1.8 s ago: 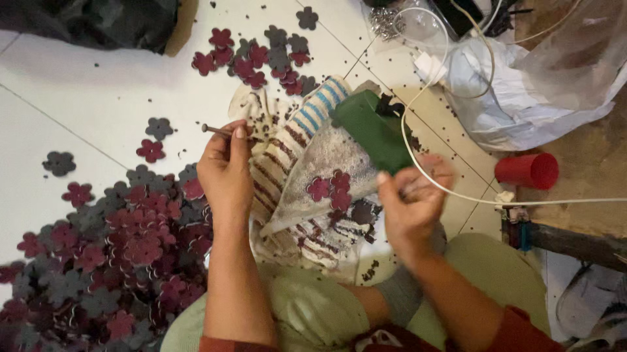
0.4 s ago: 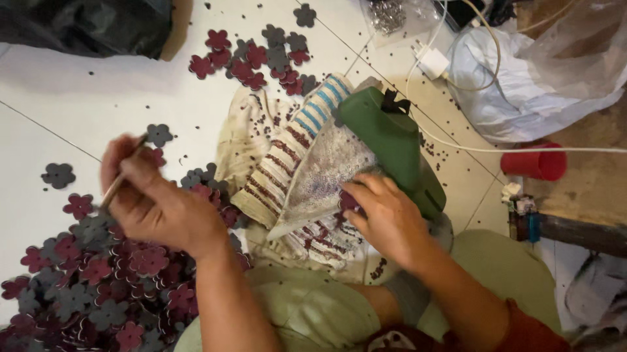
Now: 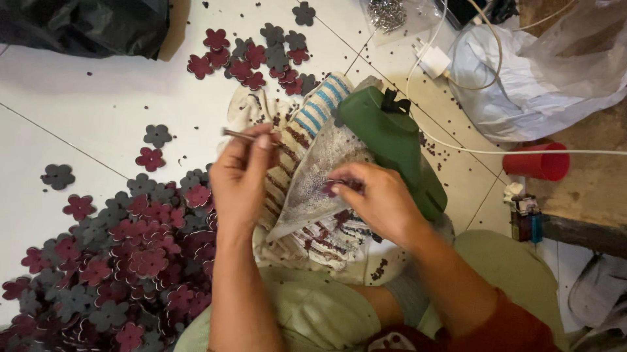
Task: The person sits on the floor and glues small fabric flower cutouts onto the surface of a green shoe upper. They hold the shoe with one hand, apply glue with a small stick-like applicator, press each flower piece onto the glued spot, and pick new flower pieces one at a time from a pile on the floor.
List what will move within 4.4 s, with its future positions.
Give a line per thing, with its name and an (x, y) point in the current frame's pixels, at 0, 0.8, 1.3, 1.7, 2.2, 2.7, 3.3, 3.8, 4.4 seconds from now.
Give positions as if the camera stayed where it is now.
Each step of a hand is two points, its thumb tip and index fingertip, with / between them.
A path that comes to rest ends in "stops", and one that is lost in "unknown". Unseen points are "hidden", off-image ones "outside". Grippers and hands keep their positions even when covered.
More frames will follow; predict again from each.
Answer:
green plastic shoe last: (387, 145) (387, 140) (384, 140) (378, 134) (404, 179) (356, 183) (365, 186) (456, 180) (369, 171)
thin metal punch: (247, 137) (298, 167) (301, 169) (318, 171) hidden hidden hidden (328, 165) (323, 172)
maroon flower cutout: (335, 186) (321, 181) (321, 181) hidden hidden hidden hidden hidden hidden
left hand: (263, 141)/(267, 130) (309, 172)/(305, 178) (314, 179)/(317, 171) (321, 182)/(322, 171) (319, 172)/(321, 167) (323, 172)/(315, 172) (324, 170)/(311, 172) (329, 176)/(329, 159) (328, 180)/(333, 165)
right hand: (337, 192)/(335, 176) (409, 182)/(425, 149) (405, 181)/(422, 143) (379, 195)/(414, 138) (376, 231)/(407, 183) (364, 232)/(398, 169) (376, 232)/(408, 175) (380, 222)/(396, 197) (367, 216)/(403, 160)

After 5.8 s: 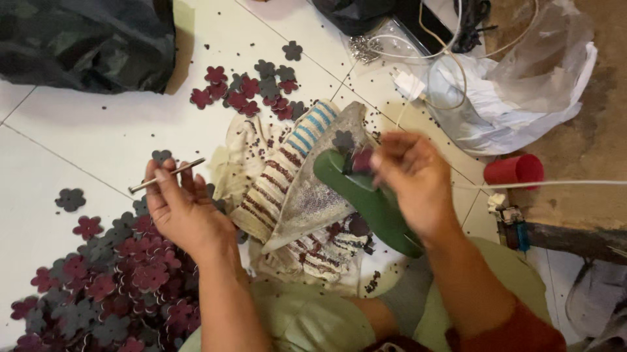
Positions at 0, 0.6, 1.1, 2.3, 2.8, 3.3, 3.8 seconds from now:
thin metal punch: (167, 175) (143, 196) (142, 199) (153, 206) (175, 202) stops
maroon flower cutout: (363, 159) (351, 147) (358, 143) hidden hidden hidden hidden
gray flower cutout: (292, 50) (292, 50) (292, 50) (292, 50) (291, 60) (291, 69) (329, 37)
left hand: (159, 173)/(154, 163) (131, 193)/(130, 185) (136, 197)/(130, 189) (151, 204)/(143, 194) (171, 200)/(165, 191) (173, 197)/(167, 188) (176, 197)/(170, 188)
right hand: (377, 162)/(384, 141) (343, 157)/(342, 140) (350, 160)/(349, 140) (295, 71)/(302, 38) (286, 136)/(265, 69) (299, 83)/(289, 67) (292, 116)/(287, 57)

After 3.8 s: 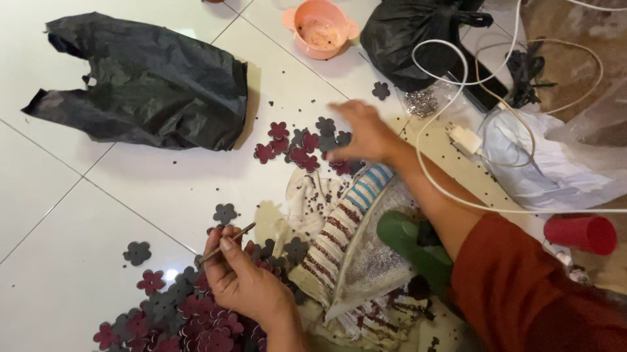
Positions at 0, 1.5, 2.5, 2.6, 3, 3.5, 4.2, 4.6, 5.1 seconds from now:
thin metal punch: (226, 243) (208, 236) (214, 238) (209, 241) (197, 259) (207, 259) (251, 227) (269, 219) (271, 220)
bunch of gray and maroon flower cutouts: (332, 140) (383, 307) (337, 239) (328, 237) (331, 237) stops
bunch of maroon flower cutouts: (305, 153) (305, 153) (305, 153) (305, 153) (305, 153) (305, 153) (319, 185) (327, 204) hidden
maroon flower cutout: (278, 130) (278, 130) (278, 130) (278, 130) (278, 130) (278, 130) (281, 148) hidden hidden
maroon flower cutout: (264, 153) (264, 153) (264, 153) (264, 153) (264, 153) (264, 153) (264, 153) (264, 153) (267, 165)
left hand: (224, 241)/(217, 230) (207, 231)/(198, 219) (211, 235)/(202, 223) (209, 239)/(200, 228) (198, 258)/(186, 248) (209, 255)/(199, 245) (256, 226)/(251, 213) (273, 217)/(270, 204) (272, 217)/(271, 206)
right hand: (332, 157)/(330, 101) (397, 324)/(379, 313) (334, 252)/(325, 237) (334, 247)/(325, 225) (289, 244)/(288, 236) (305, 178)/(309, 147) (286, 160)/(270, 152) (328, 215)/(319, 201) (265, 168)/(261, 139)

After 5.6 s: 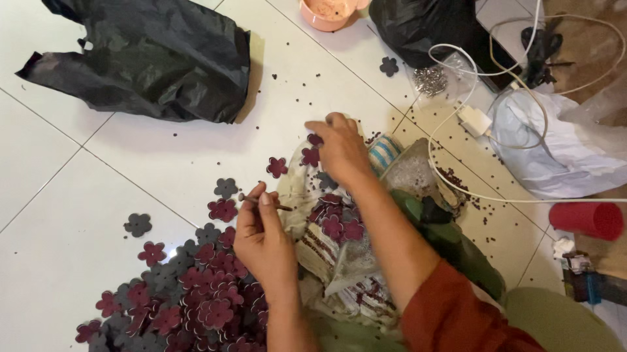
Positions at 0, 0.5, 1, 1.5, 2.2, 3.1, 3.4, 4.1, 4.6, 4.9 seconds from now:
green plastic shoe last: (446, 240) (446, 240) (446, 240) (446, 240) (424, 219) (407, 209) (403, 198) (414, 211) stops
thin metal punch: (265, 202) (259, 201) (257, 202) (270, 195) (324, 202) (298, 213) (318, 232) (306, 243) (302, 209) (322, 236)
maroon flower cutout: (315, 139) (334, 130) (333, 136) (343, 185) hidden hidden hidden hidden hidden hidden
maroon flower cutout with gray back: hidden hidden hidden hidden (334, 213) (320, 209) (339, 229) (331, 252) (332, 233) (333, 221)
maroon flower cutout with gray back: hidden hidden hidden hidden hidden hidden hidden (352, 255) (392, 226) (382, 217)
left hand: (265, 198)/(264, 186) (255, 197)/(254, 186) (258, 197)/(256, 185) (272, 189)/(271, 177) (341, 220)/(330, 198) (315, 215)/(315, 198) (317, 221)/(328, 222) (306, 241)/(316, 236) (304, 219)/(303, 197) (318, 243)/(320, 219)
right hand: (318, 140)/(308, 118) (349, 168)/(342, 167) (344, 137)/(334, 122) (355, 210)/(344, 187) (424, 261)/(452, 208) (395, 250)/(426, 200) (378, 231)/(426, 173) (348, 249)/(343, 239) (365, 226)/(363, 212) (364, 225)/(358, 205)

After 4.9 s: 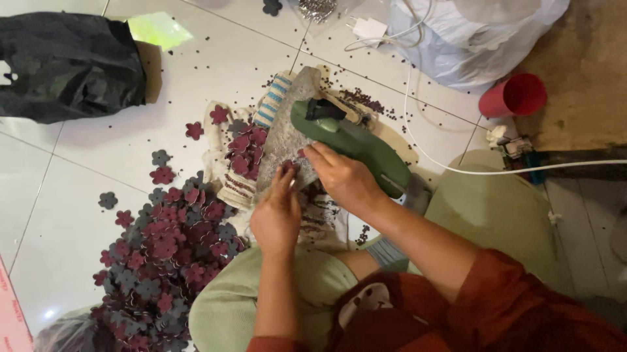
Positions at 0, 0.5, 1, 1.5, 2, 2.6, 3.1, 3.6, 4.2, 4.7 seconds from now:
green plastic shoe last: (348, 142) (337, 133) (336, 129) (335, 130) (335, 129) (340, 128) (326, 162) (460, 135) (456, 130) (353, 162)
thin metal punch: (291, 185) (255, 169) (265, 169) (266, 170) (278, 170) (303, 158) hidden hidden hidden (301, 147)
left hand: (289, 191)/(285, 170) (258, 170)/(252, 154) (266, 165)/(259, 161) (267, 166)/(261, 162) (287, 170)/(287, 164) (304, 163)/(299, 152) (312, 162)/(311, 157) (316, 154)/(314, 143) (318, 151)/(314, 139) (303, 147)/(297, 136)
right hand: (319, 166)/(308, 149) (343, 175)/(363, 109) (347, 171)/(365, 111) (347, 172)/(364, 112) (347, 181)/(365, 114) (365, 184)/(379, 114) (357, 207)/(357, 141) (370, 208)/(388, 130) (375, 214)/(387, 152) (378, 206)/(381, 140)

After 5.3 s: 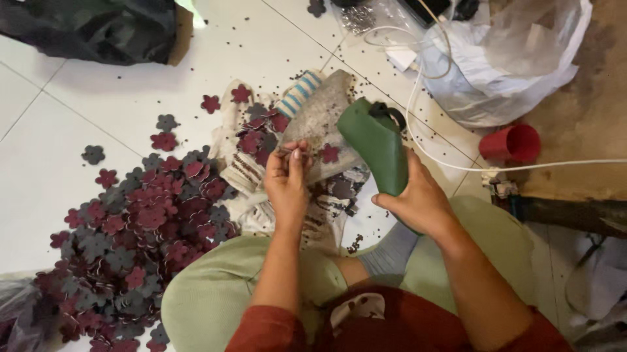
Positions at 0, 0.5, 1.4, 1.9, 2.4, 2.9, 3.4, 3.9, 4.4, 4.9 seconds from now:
green plastic shoe last: (376, 145) (362, 155) (364, 154) (365, 157) (515, 140) (392, 143) (377, 152) (370, 174) (369, 168) (371, 166)
thin metal punch: (294, 153) (296, 151) (322, 156) hidden hidden hidden hidden (303, 146) (322, 153) (294, 159)
maroon flower cutout with gray back: (329, 154) (329, 154) (329, 154) (329, 154) (329, 154) (329, 154) (329, 154) (329, 154) (315, 158) (302, 162)
left hand: (296, 146)/(297, 138) (301, 147)/(304, 141) (320, 160)/(320, 149) (326, 164)/(333, 154) (335, 158)/(338, 142) (336, 162)/(341, 146) (333, 153)/(332, 144) (299, 142)/(302, 133) (324, 156)/(319, 150) (302, 164)/(289, 148)
right hand: (376, 202)/(403, 149) (368, 208)/(393, 153) (368, 206)/(394, 150) (366, 217)/(397, 160) (395, 217)/(413, 183) (383, 215)/(414, 159) (370, 208)/(409, 152) (379, 224)/(397, 163) (376, 219)/(400, 162) (375, 218)/(402, 161)

